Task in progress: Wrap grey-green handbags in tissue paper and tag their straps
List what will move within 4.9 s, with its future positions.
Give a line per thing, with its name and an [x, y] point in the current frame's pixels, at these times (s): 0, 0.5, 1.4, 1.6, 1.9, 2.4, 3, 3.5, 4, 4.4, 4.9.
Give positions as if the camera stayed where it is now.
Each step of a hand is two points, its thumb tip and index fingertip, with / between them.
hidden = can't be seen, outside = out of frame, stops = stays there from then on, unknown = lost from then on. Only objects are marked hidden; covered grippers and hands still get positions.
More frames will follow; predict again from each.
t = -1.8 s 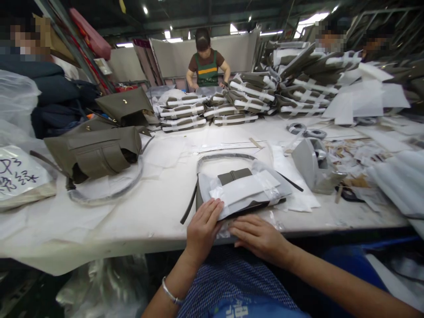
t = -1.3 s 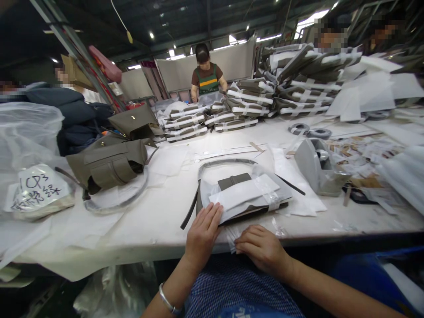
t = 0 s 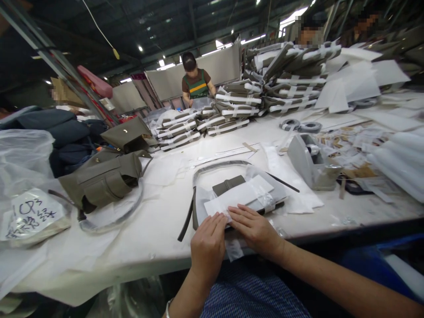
clear tape strip: [234, 249] [231, 249] [226, 247] [222, 231] [223, 224] [223, 218] [222, 215] [220, 213] stops
clear tape strip: hidden hidden hidden hidden hidden hidden hidden hidden hidden [344, 185] [359, 198]
left hand: [221, 226]/[230, 216] [223, 236]/[227, 222] [220, 235]/[227, 222] stops
right hand: [239, 226]/[225, 220] [244, 263]/[235, 248] [234, 245]/[225, 244] [227, 229]/[222, 229] [224, 217]/[225, 219] [224, 214]/[220, 211] [230, 209]/[226, 207] [321, 148]/[320, 156] unknown

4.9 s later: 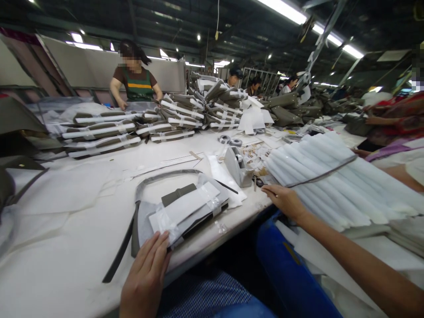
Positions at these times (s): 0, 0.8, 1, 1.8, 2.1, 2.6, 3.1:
grey-green handbag wrapped in tissue: [183, 210] [179, 212] [177, 211] [172, 211] [173, 218] [176, 211] [179, 214]
clear tape strip: [262, 188] [172, 238] [169, 240] [167, 240] [171, 234] [170, 225] [170, 229]
right hand: [263, 192]/[260, 191] [177, 249]/[184, 238] [173, 247]/[179, 237] [168, 231]/[174, 232] [166, 229]/[168, 222] [157, 215]/[163, 204] [159, 221]/[152, 201]

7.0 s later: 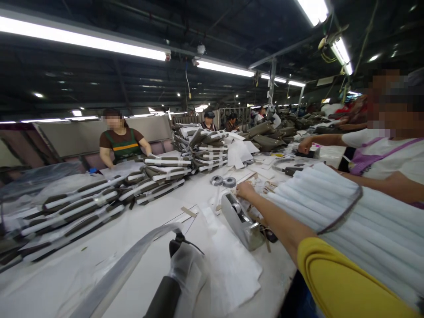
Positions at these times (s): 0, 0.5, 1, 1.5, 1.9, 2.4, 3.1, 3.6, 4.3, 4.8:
grey-green handbag wrapped in tissue: [178, 283] [171, 310] outside outside stops
brown hang tag with string: hidden [246, 187] [235, 196] outside outside outside hidden hidden hidden hidden
right hand: [235, 191]/[237, 187] [236, 173]/[238, 172] [227, 177]/[225, 180] outside unknown

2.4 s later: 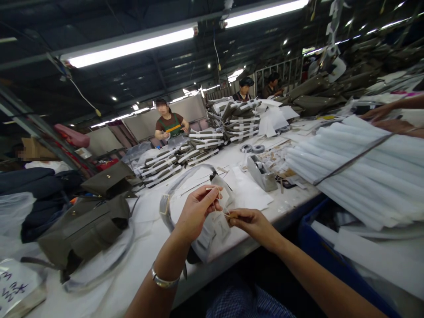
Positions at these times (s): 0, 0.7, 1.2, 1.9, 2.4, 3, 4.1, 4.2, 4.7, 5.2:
brown hang tag with string: [233, 216] [227, 225] [219, 218] [213, 234] [190, 216] [189, 213] [161, 233] [161, 232] [165, 242] [162, 243]
left hand: [219, 188]/[222, 190] [210, 192]/[215, 186] [213, 196]/[219, 190] [194, 200]/[200, 191] [166, 210]/[169, 203] [160, 211]/[167, 206] [143, 236]/[153, 216] [138, 238]/[151, 216] [165, 244]/[152, 228] [163, 257]/[151, 241]
right hand: [232, 223]/[224, 214] [232, 223]/[225, 219] [220, 217]/[213, 200] [211, 220]/[206, 218] [186, 208]/[190, 217] [183, 220]/[180, 208] [168, 235]/[162, 236] [166, 232]/[164, 233] [172, 228]/[164, 225] [169, 225]/[160, 217]

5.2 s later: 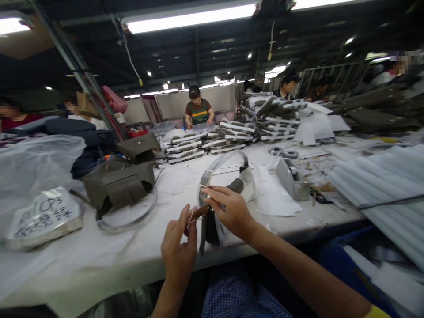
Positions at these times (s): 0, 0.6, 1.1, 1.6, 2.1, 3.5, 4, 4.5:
brown hang tag with string: [199, 213] [197, 220] [199, 215] [196, 219] [199, 218] hidden hidden [214, 230]
coiled wrapped shoulder strap: [290, 154] [290, 154] [290, 154] [290, 154] [290, 154] hidden [286, 157] [264, 136]
left hand: [197, 227]/[191, 208] [197, 229]/[187, 213] [199, 224]/[182, 205] [196, 227]/[185, 206] [194, 223]/[191, 202] unknown
right hand: [209, 199]/[201, 190] [213, 196]/[204, 190] [206, 218]/[200, 215] [208, 214]/[204, 214] [203, 219]/[201, 220] unknown

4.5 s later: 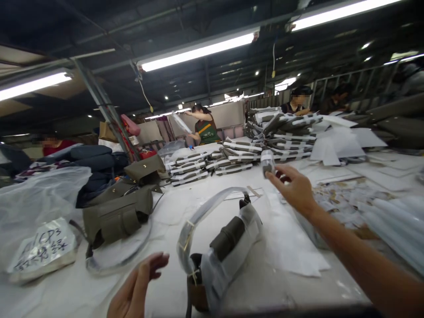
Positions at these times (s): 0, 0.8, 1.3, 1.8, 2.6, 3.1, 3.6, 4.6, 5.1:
grey-green handbag wrapped in tissue: [227, 254] [223, 279] [227, 274] [235, 270] [225, 285] [216, 302] [213, 311] [217, 307] [219, 309]
coiled wrapped shoulder strap: [268, 164] [216, 229] [227, 236] [229, 233] [220, 242] [229, 250] [230, 248] [220, 244] [230, 244]
brown paper strip: hidden hidden hidden hidden [239, 237] [227, 249] [223, 243] [220, 239] [220, 239]
left hand: [156, 267]/[166, 253] [207, 218]/[210, 209] [213, 216]/[214, 209] [218, 217]/[213, 202] [218, 224]/[221, 208] [224, 242]/[230, 219] [224, 240]/[211, 200] [219, 239]/[219, 222] [219, 247]/[223, 230]
right hand: [269, 174]/[270, 170] [208, 236]/[211, 231] [241, 245]/[236, 232] [337, 222]/[341, 217] [247, 248]/[244, 246] [227, 258]/[230, 256] [226, 240]/[227, 247] [222, 247]/[224, 251] [223, 241]/[225, 247]

